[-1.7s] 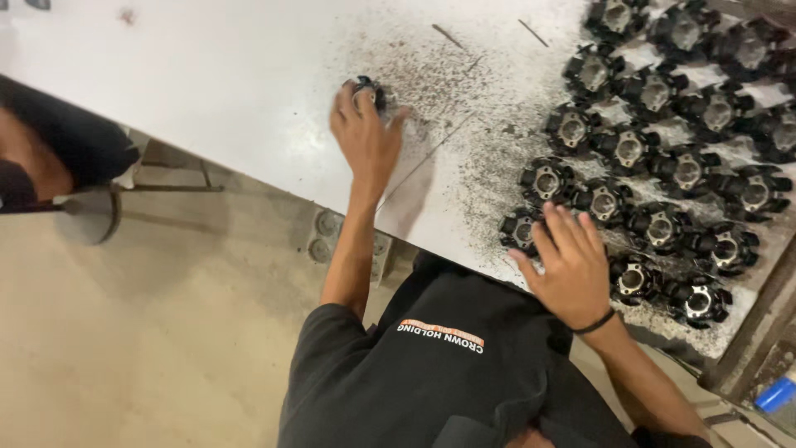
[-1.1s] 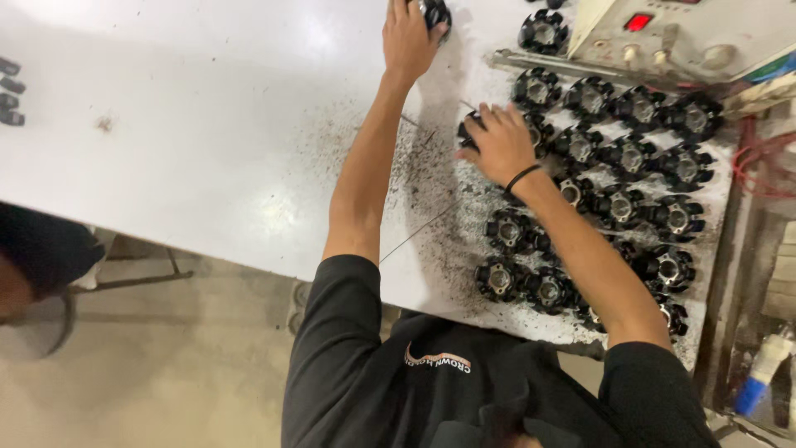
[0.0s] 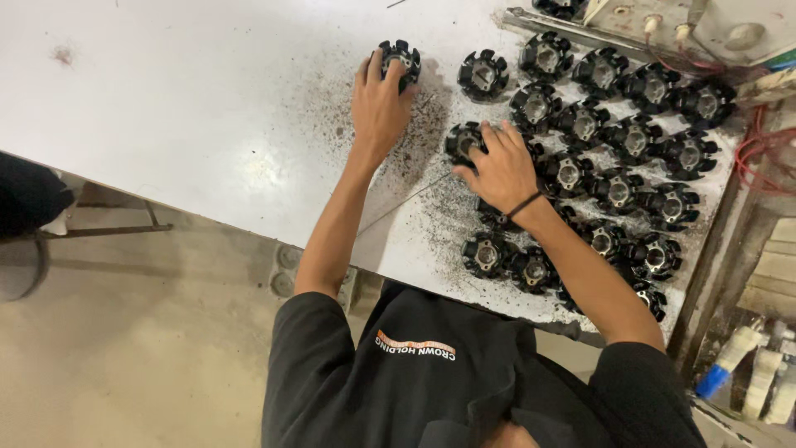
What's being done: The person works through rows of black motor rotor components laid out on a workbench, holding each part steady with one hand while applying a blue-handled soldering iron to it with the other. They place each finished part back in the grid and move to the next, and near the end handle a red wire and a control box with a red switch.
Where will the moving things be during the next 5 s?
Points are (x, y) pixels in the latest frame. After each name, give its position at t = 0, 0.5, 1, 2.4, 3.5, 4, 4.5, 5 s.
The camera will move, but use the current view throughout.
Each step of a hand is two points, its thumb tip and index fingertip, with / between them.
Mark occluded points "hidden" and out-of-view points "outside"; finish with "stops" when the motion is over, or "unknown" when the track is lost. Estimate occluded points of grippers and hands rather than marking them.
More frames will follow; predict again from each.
black motor rotor: (398, 63) (400, 81) (405, 158) (431, 229) stops
black motor rotor: (468, 143) (474, 128) stops
black motor rotor: hidden (441, 179) (457, 173) (450, 174) stops
thin solder wire: (404, 203) (404, 203) (404, 203) (490, 283) (603, 375) (689, 428) (753, 441) (782, 380)
blue-handled soldering iron: (730, 356) (730, 356) (730, 356) hidden hidden (764, 383) (705, 428) (711, 373)
left hand: (415, 94)/(399, 64) (425, 201)/(431, 178) (412, 189)/(407, 161) (329, 277)/(332, 277) (551, 360)/(554, 363) (634, 400)/(646, 403) (668, 426)/(685, 434) (711, 379)/(724, 379)
right hand: (457, 172)/(476, 153) (479, 157)/(482, 132) (461, 198)/(459, 175) (555, 322)/(553, 299) (604, 380)/(613, 375) (720, 380)/(746, 394) (666, 428)/outside (704, 407)/(694, 356)

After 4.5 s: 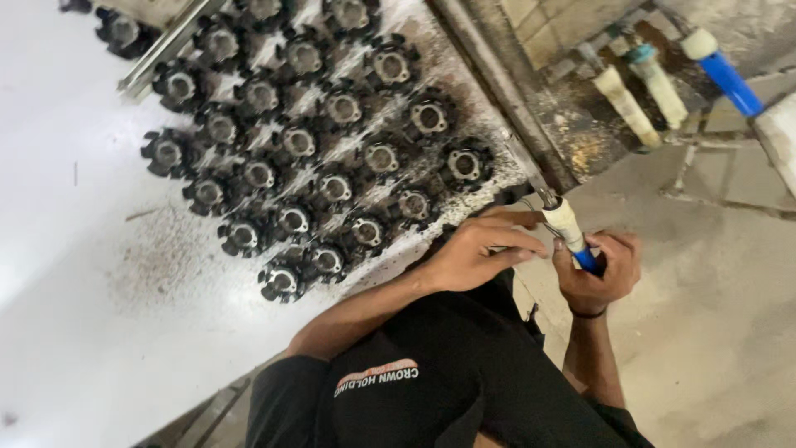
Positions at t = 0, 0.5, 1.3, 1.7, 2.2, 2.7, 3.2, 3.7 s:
thin solder wire: (551, 236) (508, 195) (440, 156) (454, 159) (394, 97) (397, 110) (399, 101) (337, 52)
blue-handled soldering iron: (563, 224) (501, 171) (512, 150) (470, 158) (491, 118) (473, 107) (413, 85) (441, 62)
left hand: (529, 258)/(544, 253) (498, 200)/(504, 191) (422, 172)/(428, 151) (439, 176)/(446, 156) (377, 121)/(381, 89) (384, 128)/(385, 108) (396, 128)/(393, 103) (322, 79)/(325, 41)
right hand: (562, 238)/(590, 239) (541, 211)/(522, 155) (540, 189)/(544, 174) (504, 199)/(509, 174) (529, 149)/(544, 126) (521, 137)/(540, 108) (467, 131)/(471, 105) (485, 83)/(502, 60)

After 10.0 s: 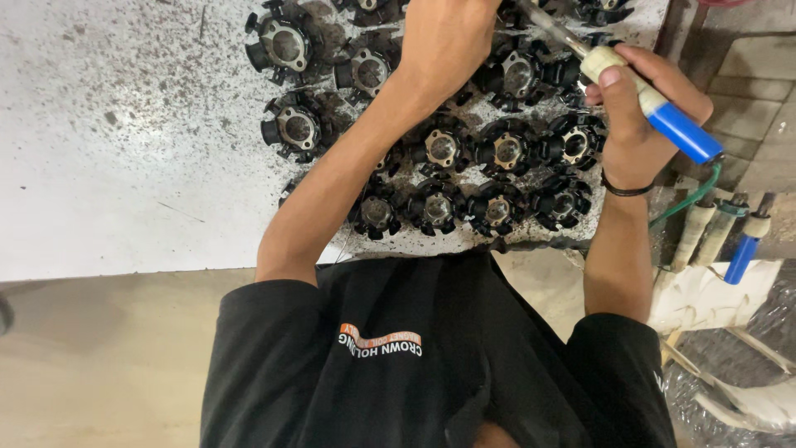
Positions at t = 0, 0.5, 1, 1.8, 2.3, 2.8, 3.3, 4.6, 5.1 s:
thin solder wire: (389, 206) (441, 155) (498, 98) (507, 99) (489, 170) (493, 176) (501, 174) (482, 237) (421, 237)
blue-handled soldering iron: (628, 82) (680, 78) (595, 186) (587, 187) (586, 262) (573, 268) (565, 273) (537, 332) (540, 322)
right hand: (612, 72)/(624, 51) (652, 71)/(659, 51) (591, 182)/(597, 161) (568, 172)/(587, 152) (577, 253)/(586, 229) (557, 255)/(573, 239) (544, 253)/(565, 235) (525, 315)/(540, 301) (538, 322)/(545, 302)

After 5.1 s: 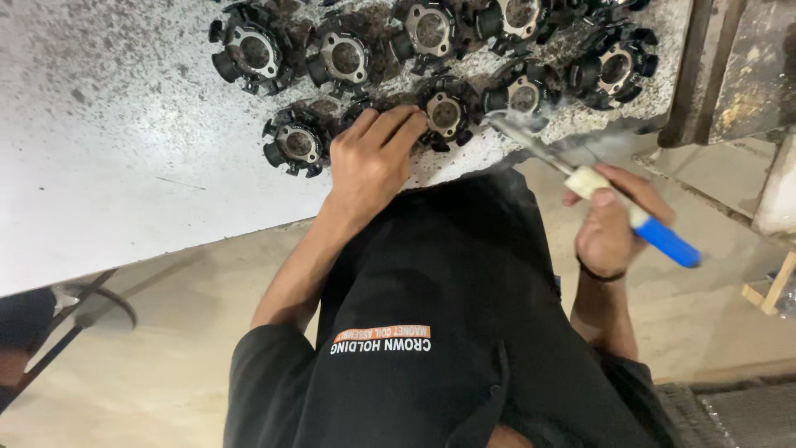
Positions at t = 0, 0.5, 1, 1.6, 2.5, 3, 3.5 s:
thin solder wire: (430, 124) (415, 132) (409, 133) (394, 43) (415, 43) outside outside
blue-handled soldering iron: (609, 199) (533, 214) (508, 223) (550, 128) (517, 130) (568, 22) outside
left hand: (406, 136)/(426, 114) (390, 148)/(403, 126) (393, 154)/(398, 133) (368, 64)/(375, 34) (395, 70)/(402, 41) outside outside
right hand: (606, 199)/(613, 173) (515, 206)/(533, 185) (491, 212)/(506, 186) (549, 133)/(575, 100) (501, 122)/(513, 86) (565, 27)/outside outside

